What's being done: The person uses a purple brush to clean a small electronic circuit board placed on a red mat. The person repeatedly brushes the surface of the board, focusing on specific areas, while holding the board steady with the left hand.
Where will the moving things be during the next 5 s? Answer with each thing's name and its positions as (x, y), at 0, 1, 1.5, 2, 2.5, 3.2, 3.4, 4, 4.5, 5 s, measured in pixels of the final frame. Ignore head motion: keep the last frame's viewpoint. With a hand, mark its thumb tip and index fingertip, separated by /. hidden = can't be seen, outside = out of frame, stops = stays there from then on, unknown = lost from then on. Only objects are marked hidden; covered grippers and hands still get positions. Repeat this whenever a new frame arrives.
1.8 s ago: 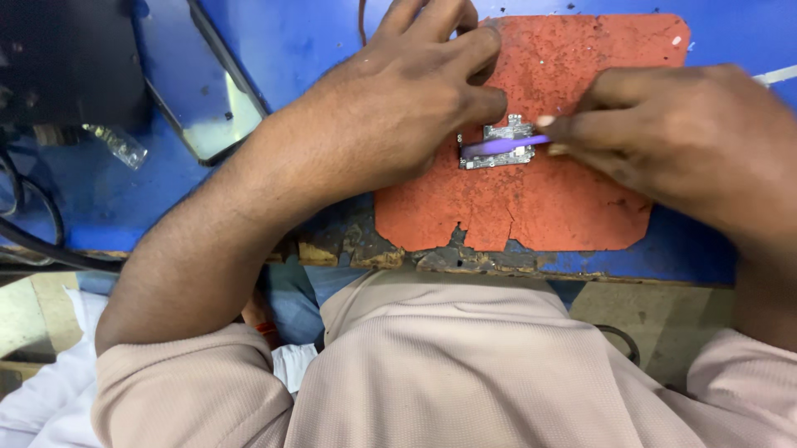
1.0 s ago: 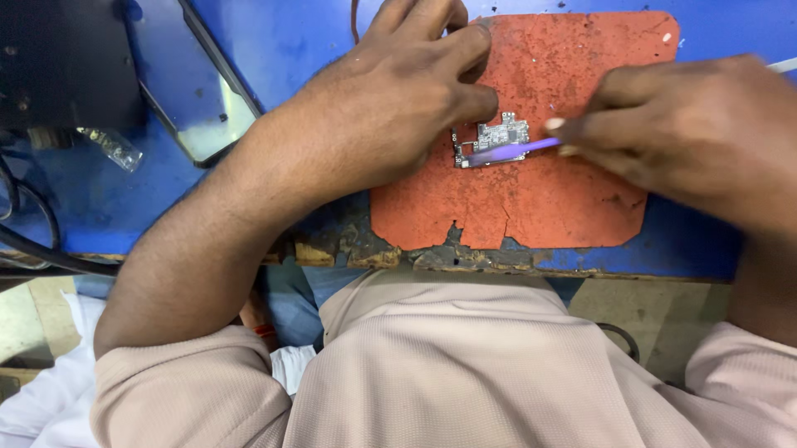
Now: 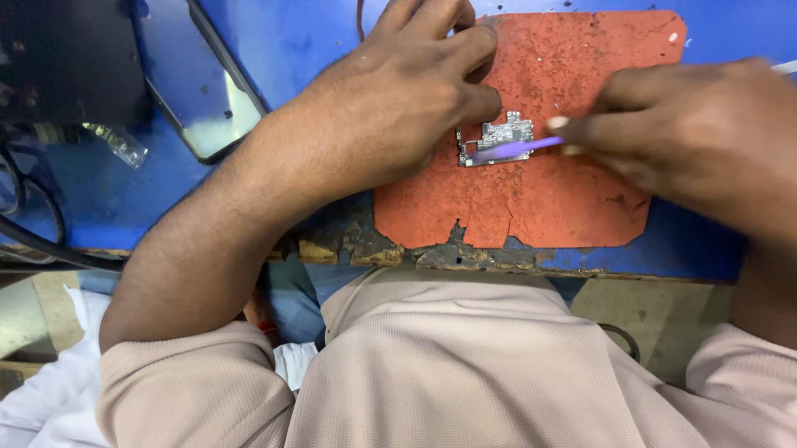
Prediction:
purple brush: (526, 147) (522, 147) (529, 146) (554, 130) (513, 137) (514, 136) (575, 125) (631, 37) (556, 87) (542, 93)
left hand: (461, 124)/(479, 114) (461, 128)/(480, 116) (461, 130)/(488, 115) (466, 132)/(496, 115) (464, 131)/(482, 117) (460, 132)/(490, 114) (461, 131)/(484, 119) (454, 169)/(483, 92) (461, 176)/(471, 113) (455, 166)/(469, 99)
right hand: (590, 159)/(575, 138) (581, 157)/(587, 142) (584, 151)/(584, 135) (579, 123)/(580, 109) (574, 154)/(571, 135) (571, 147)/(565, 130) (629, 124)/(617, 102) (652, 80)/(639, 71) (618, 31)/(603, 25) (595, 48)/(567, 49)

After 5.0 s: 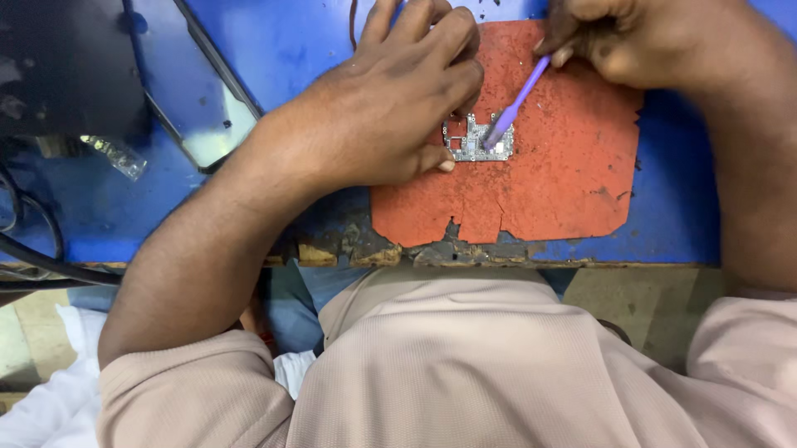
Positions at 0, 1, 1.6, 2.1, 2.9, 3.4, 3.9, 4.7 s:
purple brush: (522, 96) (502, 107) (500, 107) (514, 107) (528, 90) (512, 120) (501, 120) (484, 121)
left hand: (444, 168)/(452, 103) (436, 140)/(460, 107) (437, 137)/(464, 103) (440, 141)/(459, 107) (435, 145)/(460, 103) (435, 141)/(464, 98) (432, 139)/(461, 97) (438, 134)/(466, 96)
right hand: (567, 52)/(541, 54) (585, 82)/(541, 69) (577, 61)/(542, 64) (573, 74)/(546, 66) (577, 80)/(554, 74) (568, 96)/(545, 92) unknown

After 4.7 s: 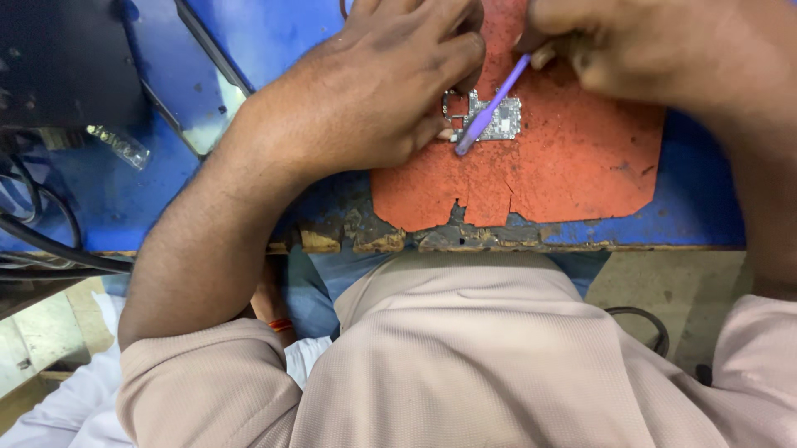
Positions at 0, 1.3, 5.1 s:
left hand: (442, 115)/(470, 71) (434, 119)/(453, 80) (437, 130)/(466, 77)
right hand: (577, 67)/(554, 63) (574, 38)/(565, 34) unknown

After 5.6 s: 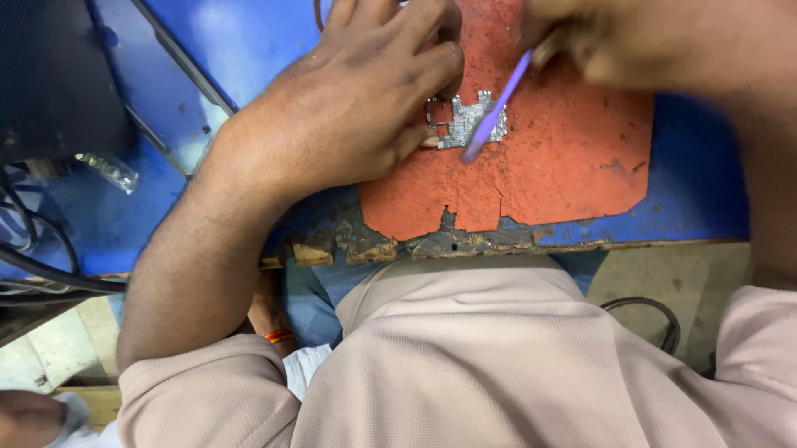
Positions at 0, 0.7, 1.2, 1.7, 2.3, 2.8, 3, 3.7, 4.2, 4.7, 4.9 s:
purple brush: (503, 100) (524, 78) (490, 104) (518, 54) (511, 57) (494, 86) (490, 87) (514, 62) (492, 106) (513, 64) (515, 73)
right hand: (585, 48)/(533, 48) (607, 17)/(543, 19) (573, 41)/(544, 42) outside outside (569, 18)/(555, 15) (565, 16)/(548, 14) (578, 7)/outside (568, 35)/(554, 29) (594, 12)/(565, 19) (571, 9)/(546, 12)

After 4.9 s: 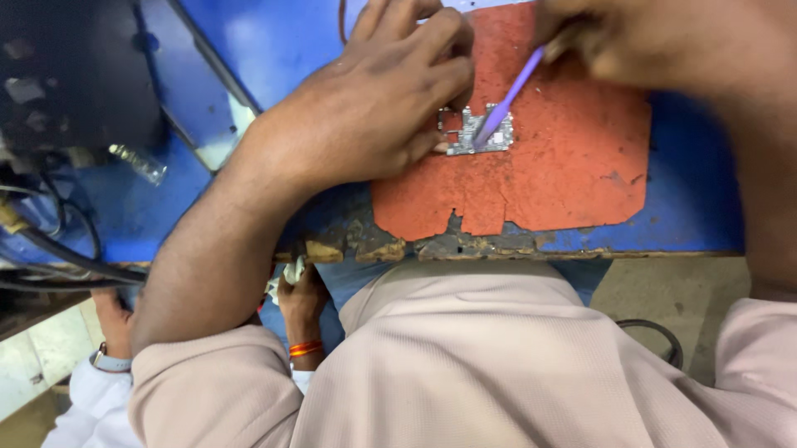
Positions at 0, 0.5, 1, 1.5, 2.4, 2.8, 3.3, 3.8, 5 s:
purple brush: (513, 92) (500, 94) (513, 78) (492, 102) (488, 109) (484, 121) (505, 91) (492, 118) hidden
left hand: (431, 129)/(448, 100) (424, 136)/(446, 93) (421, 133)/(449, 90) (425, 140)/(448, 94) (419, 132)/(437, 103) stops
right hand: (564, 37)/(541, 39) (551, 48)/(554, 39) (566, 32)/(555, 30) (550, 52)/(545, 44) (552, 57)/(536, 55) (563, 55)/(546, 60) (566, 41)/(538, 44) (569, 61)/(542, 59) unknown

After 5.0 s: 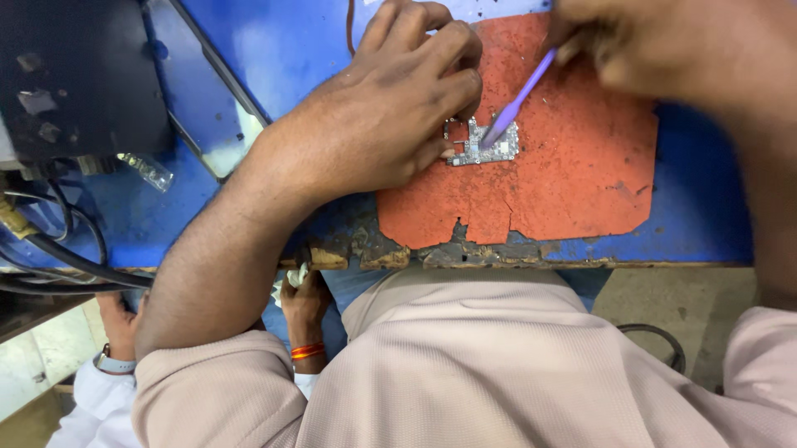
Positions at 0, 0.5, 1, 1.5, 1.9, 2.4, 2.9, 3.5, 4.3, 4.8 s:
purple brush: hidden (507, 112) (533, 65) (507, 83) (531, 69) (507, 73) (527, 71) (538, 58) (534, 75) (512, 98)
left hand: (440, 136)/(450, 109) (434, 140)/(462, 94) (436, 131)/(460, 98) (441, 132)/(466, 83) (441, 133)/(465, 91) (456, 125)/(475, 86) (449, 136)/(474, 99) (450, 142)/(465, 101) stops

